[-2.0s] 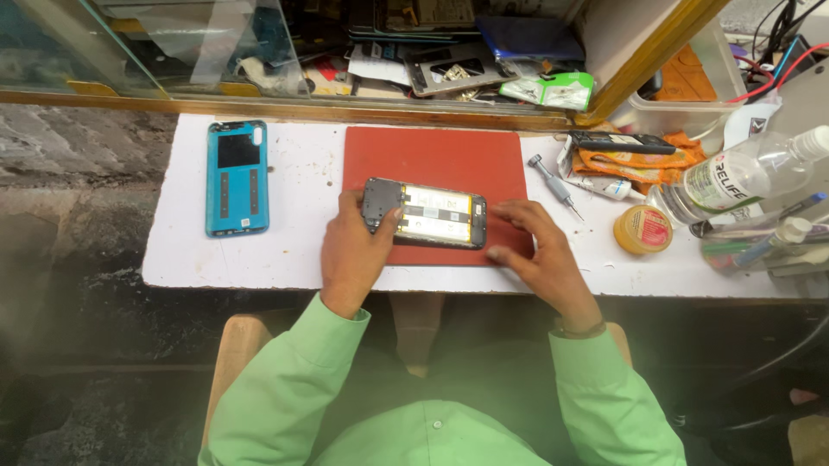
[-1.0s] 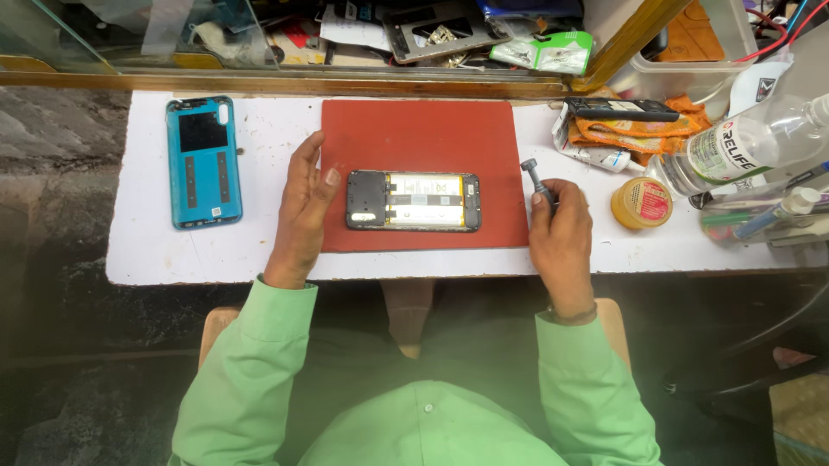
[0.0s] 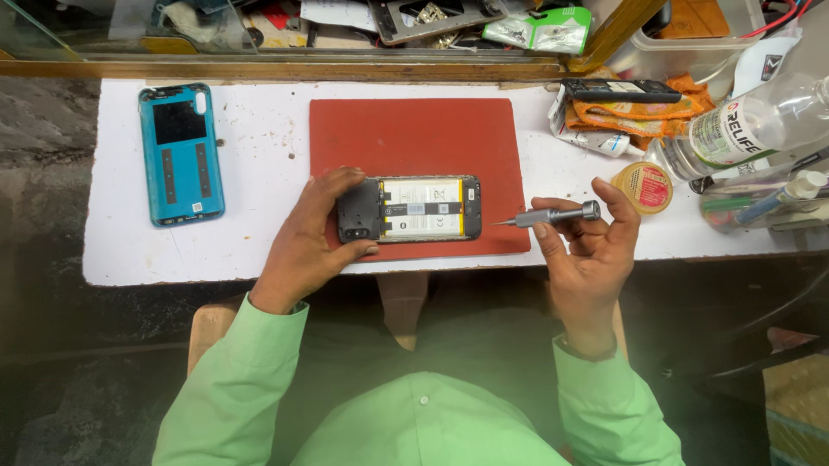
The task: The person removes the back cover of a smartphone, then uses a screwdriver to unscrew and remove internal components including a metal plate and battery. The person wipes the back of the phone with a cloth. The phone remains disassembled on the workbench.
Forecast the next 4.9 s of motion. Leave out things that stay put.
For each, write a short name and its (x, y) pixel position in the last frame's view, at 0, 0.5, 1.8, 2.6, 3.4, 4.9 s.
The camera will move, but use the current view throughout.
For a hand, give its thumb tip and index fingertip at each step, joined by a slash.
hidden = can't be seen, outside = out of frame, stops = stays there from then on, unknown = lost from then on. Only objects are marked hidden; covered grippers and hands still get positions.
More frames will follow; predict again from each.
gray precision screwdriver: (549, 215) (513, 196) (482, 175) (483, 179) stops
right hand: (538, 228)/(591, 188) (506, 206)/(543, 165) (476, 166)/(482, 156) (478, 188)/(475, 169) (473, 183)/(511, 158) (490, 191)/(504, 157)

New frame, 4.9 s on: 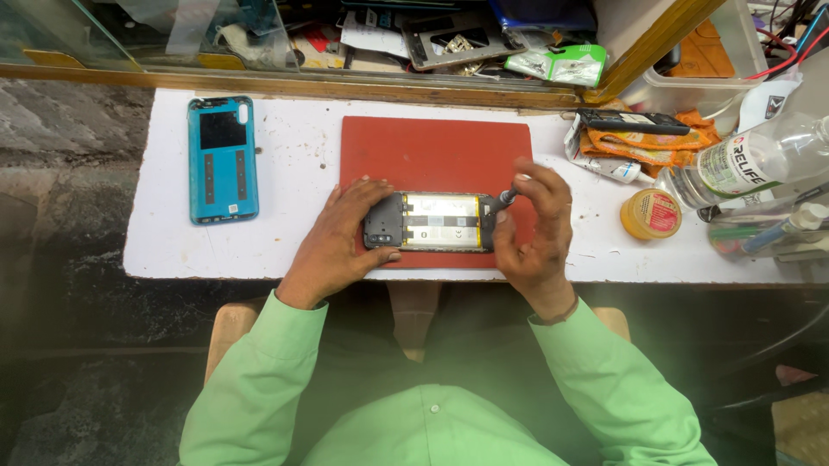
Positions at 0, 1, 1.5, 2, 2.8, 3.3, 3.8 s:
teal phone back cover: (223, 159) (223, 159) (223, 159) (223, 159) (267, 171) (274, 175) (278, 181)
left hand: (399, 260)/(390, 190) (403, 233)/(397, 199) (468, 228)/(467, 212) (462, 235)/(463, 220) (303, 215)/(271, 214) (316, 222)/(276, 218) (319, 222)/(277, 216)
right hand: (505, 210)/(521, 177) (504, 212)/(529, 176) (511, 214)/(547, 177) (510, 212)/(544, 176) (507, 202)/(522, 166) (493, 198)/(514, 183) (498, 192)/(516, 183)

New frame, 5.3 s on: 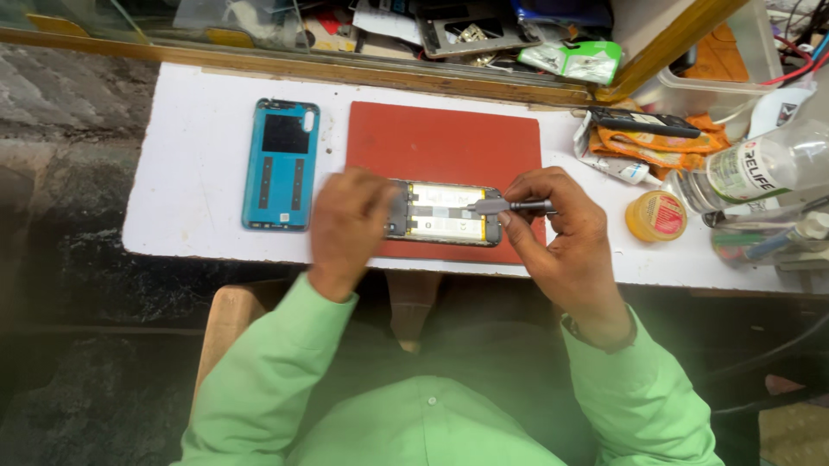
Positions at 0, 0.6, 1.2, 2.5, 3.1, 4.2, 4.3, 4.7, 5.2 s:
gray precision screwdriver: (505, 206) (450, 208) (448, 178) hidden (426, 166) (443, 167) (440, 164) (413, 161) (407, 161)
left hand: (392, 189)/(388, 187) (301, 183)/(294, 173) (310, 190)/(308, 178) (394, 221)/(386, 204) (392, 219)/(383, 202) (408, 190)/(405, 183) (400, 188)/(399, 184) (296, 178)/(291, 171) (379, 218)/(367, 204)
right hand: (503, 217)/(511, 196) (453, 215)/(456, 199) (449, 185)/(455, 168) (410, 153)/(417, 142) (425, 174)/(417, 150) (438, 180)/(441, 146) (436, 177)/(438, 144) (410, 171)/(408, 141) (406, 172)/(402, 145)

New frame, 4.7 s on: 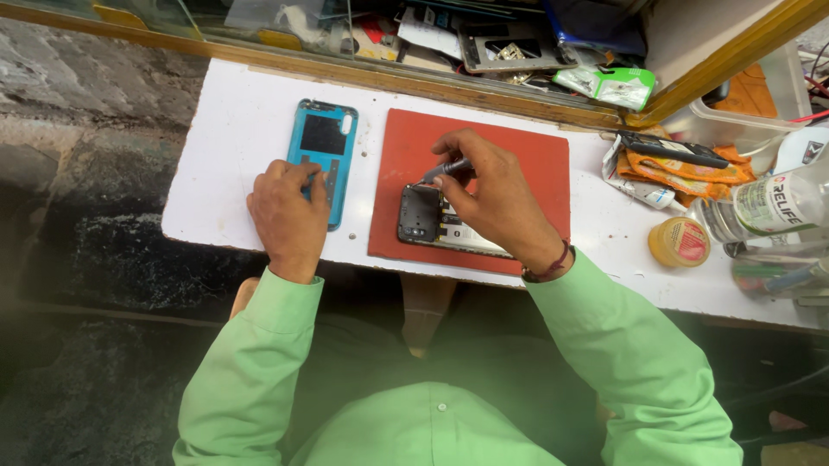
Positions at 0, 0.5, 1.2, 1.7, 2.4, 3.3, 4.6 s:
gray precision screwdriver: (442, 170) (436, 169) hidden hidden (417, 162) (424, 165) (481, 241)
left hand: (322, 178)/(318, 171) (402, 223)/(391, 209) (409, 230)/(401, 219) (409, 231)/(401, 219) (410, 230)/(404, 218) (394, 220)/(395, 208) (394, 227)/(399, 213)
right hand: (438, 179)/(439, 150) (434, 180)/(433, 153) (399, 145)/(412, 143) (395, 180)/(394, 146) (418, 166)/(409, 150) (411, 165)/(412, 143) (476, 249)/(483, 229)

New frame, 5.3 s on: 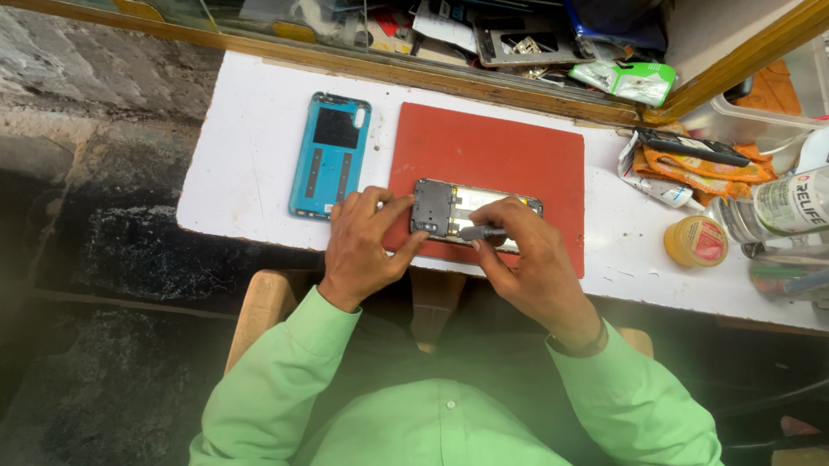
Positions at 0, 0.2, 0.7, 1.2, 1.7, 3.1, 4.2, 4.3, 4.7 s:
gray precision screwdriver: (479, 233) (491, 234) (504, 226) hidden hidden (473, 181) (462, 172) (466, 170) (476, 172)
left hand: (422, 237)/(411, 202) (435, 250)/(418, 179) (432, 243)/(423, 172) (437, 246)/(424, 170) (435, 232)/(425, 155) (437, 195)/(439, 170) (434, 200)/(437, 173) (434, 200)/(437, 173) (437, 196)/(434, 166)
right hand: (476, 242)/(476, 222) (488, 242)/(494, 220) (500, 234)/(512, 211) (532, 396)/(562, 412) (408, 430)/(412, 450) (465, 188)/(486, 167) (445, 181)/(465, 156) (445, 165)/(463, 147) (465, 177)/(480, 152)

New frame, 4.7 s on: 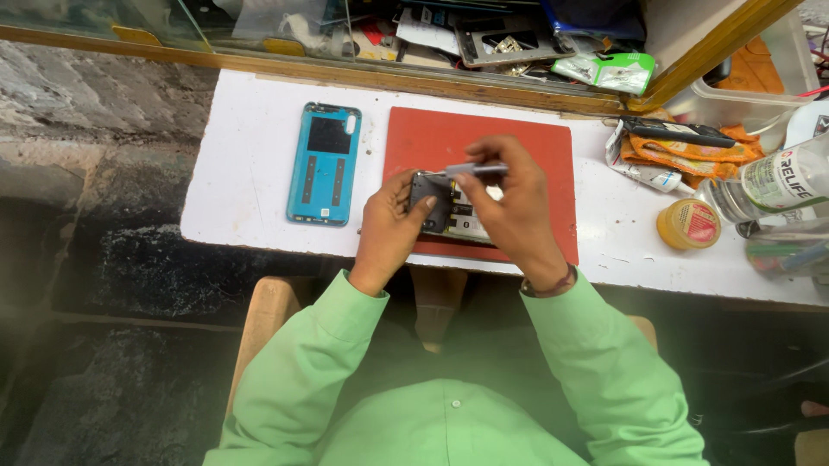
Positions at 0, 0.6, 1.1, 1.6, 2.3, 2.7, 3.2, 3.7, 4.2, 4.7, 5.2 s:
gray precision screwdriver: (468, 170) (505, 197) (504, 198) (503, 199) (500, 197) (496, 197) (497, 198) (497, 199) (497, 196) (497, 196) (486, 185)
black motherboard cover plate: (431, 202) (420, 209) (424, 208) (422, 186) (420, 154) (392, 120) (391, 107) (397, 120) stops
left hand: (433, 197)/(428, 167) (417, 238)/(420, 184) (399, 224)/(443, 178) (402, 196)/(432, 160) (412, 159)/(403, 117) (399, 129)/(395, 120) (379, 111)/(382, 82) (379, 149)/(375, 135) (404, 177)/(401, 176) (406, 172)/(405, 170) (400, 177)/(403, 173)
right hand: (457, 175)/(470, 150) (502, 199)/(520, 181) (500, 202)/(518, 184) (499, 201)/(518, 182) (494, 201)/(511, 184) (493, 201)/(510, 184) (494, 202)/(511, 185) (494, 204)/(511, 187) (493, 201)/(511, 184) (493, 202)/(511, 184) (479, 191)/(496, 164)

